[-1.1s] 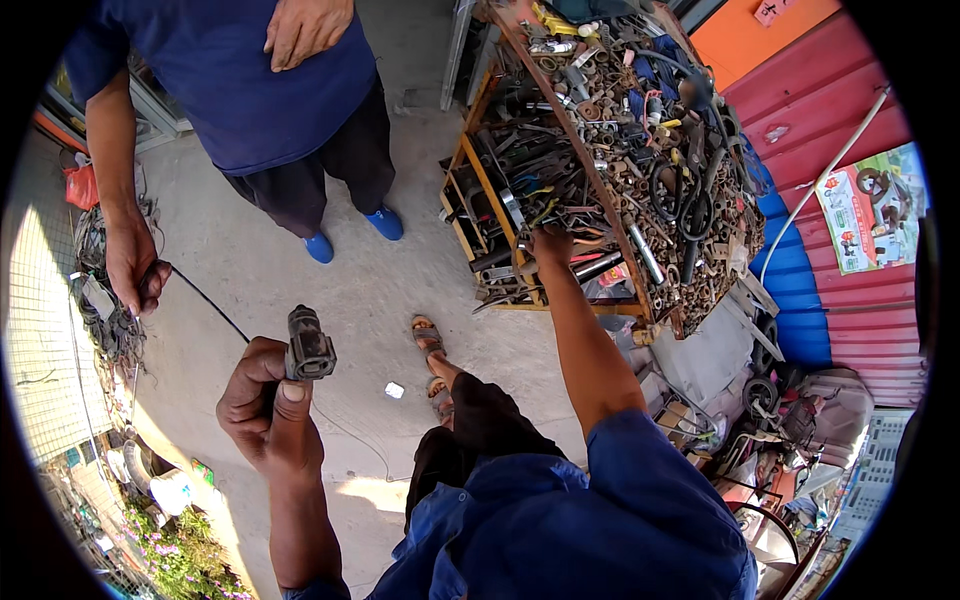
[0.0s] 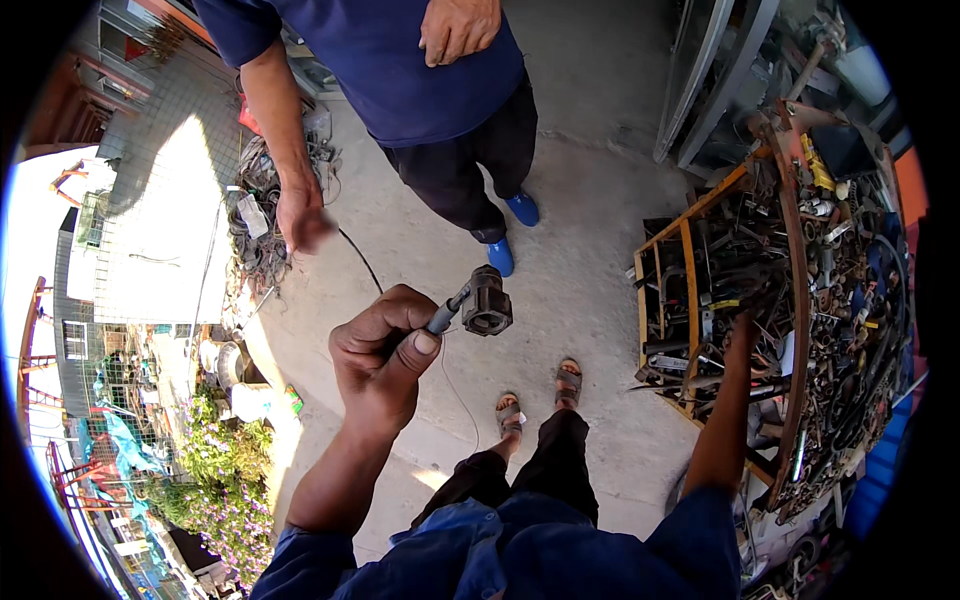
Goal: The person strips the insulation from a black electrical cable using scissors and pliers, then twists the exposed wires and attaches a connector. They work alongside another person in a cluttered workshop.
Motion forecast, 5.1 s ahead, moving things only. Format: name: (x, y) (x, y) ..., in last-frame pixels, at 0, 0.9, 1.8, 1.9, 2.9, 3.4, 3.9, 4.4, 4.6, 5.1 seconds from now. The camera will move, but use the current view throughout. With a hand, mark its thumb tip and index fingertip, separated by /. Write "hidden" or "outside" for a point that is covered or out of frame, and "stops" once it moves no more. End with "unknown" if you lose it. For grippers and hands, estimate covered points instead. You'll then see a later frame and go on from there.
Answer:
black cable with grey connector: (447, 313) (285, 430) (240, 451) (239, 451) (240, 423) (254, 422) (275, 391) (247, 426) (255, 436) (261, 456)
yellow-handled pliers: hidden (408, 498) (368, 503) (367, 503) (366, 496) (385, 484) (409, 445) (366, 522) (354, 525) (365, 537)
left hand: (437, 337)/(438, 329) (280, 453)/(290, 432) (234, 471)/(246, 443) (233, 471)/(245, 444) (235, 445)/(249, 426) (246, 438)/(260, 430) (271, 408)/(280, 405) (241, 439)/(250, 431) (249, 451)/(253, 439) (256, 469)/(260, 456)
right hand: (742, 313)/(738, 319) (465, 559)/(402, 514) (418, 572)/(370, 523) (418, 572)/(369, 523) (414, 558)/(369, 529) (425, 541)/(402, 519) (449, 483)/(436, 469) (426, 595)/(387, 560) (419, 599)/(378, 561) outside/(417, 587)

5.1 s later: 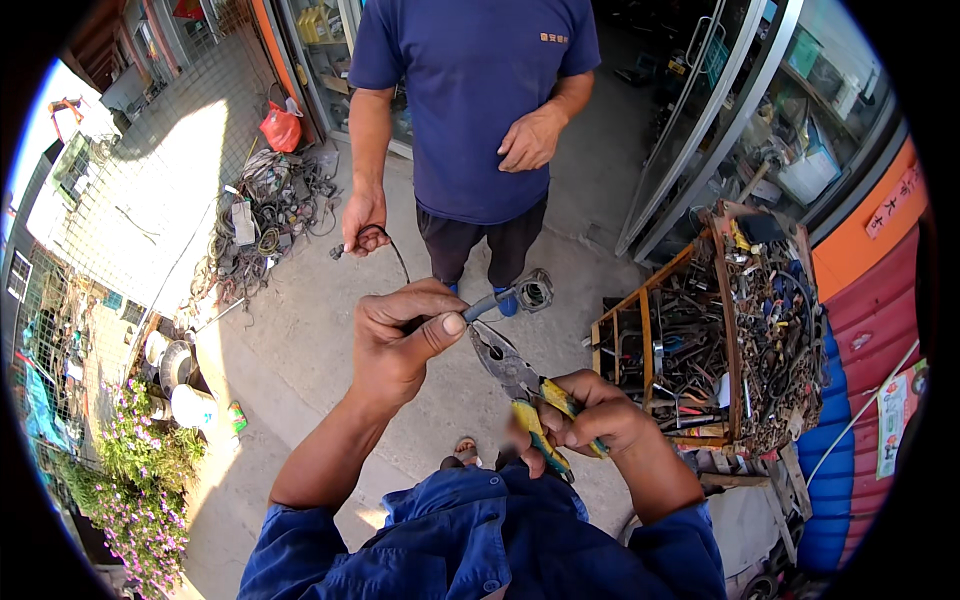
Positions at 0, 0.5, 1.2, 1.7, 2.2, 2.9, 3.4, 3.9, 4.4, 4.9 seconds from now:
black cable with grey connector: (478, 309) (489, 299) (503, 288) (510, 285) (503, 289) (503, 308) (511, 305) (513, 297) (511, 289) (511, 302)
yellow-handled pliers: (528, 391) (537, 395) (533, 368) (542, 350) (537, 384) (543, 386) (542, 375) (552, 365) (550, 364) (551, 391)
right hand: (580, 441)/(565, 432) (588, 445)/(573, 436) (545, 411)/(536, 391) (556, 377)/(561, 357) (564, 434)/(546, 423) (580, 439)/(571, 426) (555, 417)/(557, 399) (565, 397)/(574, 377) (569, 401)/(570, 381) (609, 442)/(558, 434)

